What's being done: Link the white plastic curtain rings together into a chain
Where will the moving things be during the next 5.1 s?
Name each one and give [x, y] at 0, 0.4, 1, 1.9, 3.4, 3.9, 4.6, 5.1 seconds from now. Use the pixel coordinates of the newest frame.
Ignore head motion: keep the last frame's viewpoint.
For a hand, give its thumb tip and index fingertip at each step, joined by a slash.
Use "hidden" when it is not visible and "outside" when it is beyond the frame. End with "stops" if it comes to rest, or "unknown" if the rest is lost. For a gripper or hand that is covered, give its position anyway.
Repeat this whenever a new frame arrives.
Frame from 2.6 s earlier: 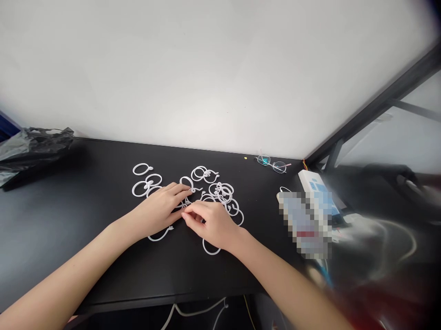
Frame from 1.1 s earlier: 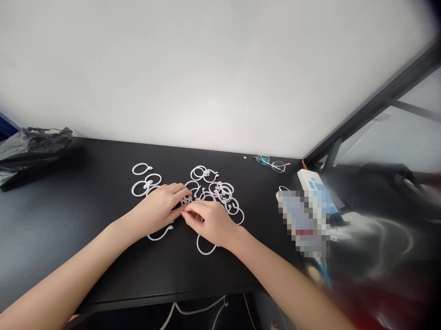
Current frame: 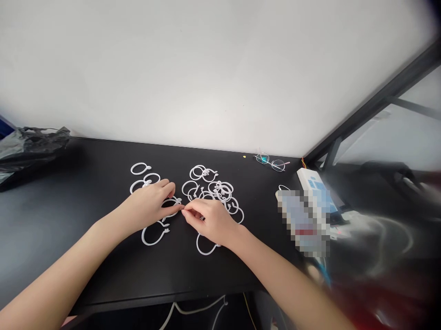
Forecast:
white plastic curtain ring: [170, 204] [172, 202] [178, 200] [185, 198] [186, 195] stops
left hand: [180, 202]/[168, 201] [182, 202]/[171, 208] [188, 202]/[180, 208] [193, 209]/[191, 202] [191, 198]/[199, 194] [189, 198]/[196, 191] stops
right hand: [186, 211]/[187, 219] [187, 211]/[188, 219] [189, 207]/[187, 213] [193, 200]/[192, 195] [200, 196]/[203, 211] [199, 198]/[203, 212] [199, 198]/[203, 215] [198, 201]/[203, 217]

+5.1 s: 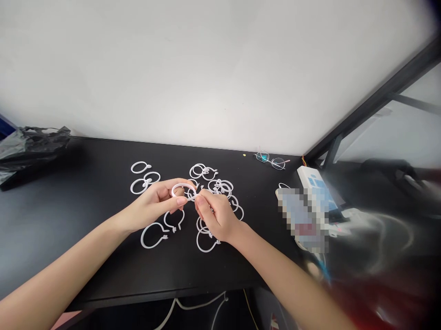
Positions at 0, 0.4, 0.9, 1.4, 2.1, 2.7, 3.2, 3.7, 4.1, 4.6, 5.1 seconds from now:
white plastic curtain ring: [183, 191] [183, 193] [185, 191] [188, 188] [187, 186] [160, 185] [159, 186] stops
left hand: [187, 197]/[196, 188] [189, 199]/[194, 196] [189, 196]/[195, 187] [185, 185]/[187, 181] [182, 183]/[178, 180] [168, 179]/[174, 182] [162, 184]/[166, 192] [185, 197]/[190, 196] [190, 203]/[195, 204] [189, 200]/[193, 203] [187, 197]/[193, 201]
right hand: [198, 199]/[203, 215] [196, 198]/[197, 215] [197, 199]/[198, 213] [195, 199]/[195, 202] [194, 200]/[190, 196] [195, 199]/[189, 200] [195, 199]/[189, 201] [195, 199]/[190, 201] [195, 200]/[190, 203] [194, 200]/[190, 205] [192, 203]/[187, 207]

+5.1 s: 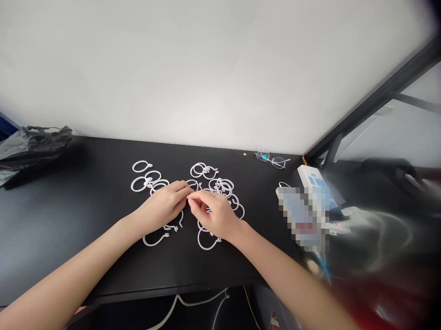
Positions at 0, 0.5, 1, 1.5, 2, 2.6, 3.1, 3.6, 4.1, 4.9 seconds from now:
left hand: [187, 196]/[193, 200] [187, 196]/[193, 201] [187, 197]/[195, 201] [186, 200]/[193, 205] [184, 201]/[190, 209] [183, 201]/[191, 208] stops
right hand: [193, 201]/[188, 205] [191, 204]/[187, 210] [189, 206]/[186, 212] [188, 208]/[186, 214] stops

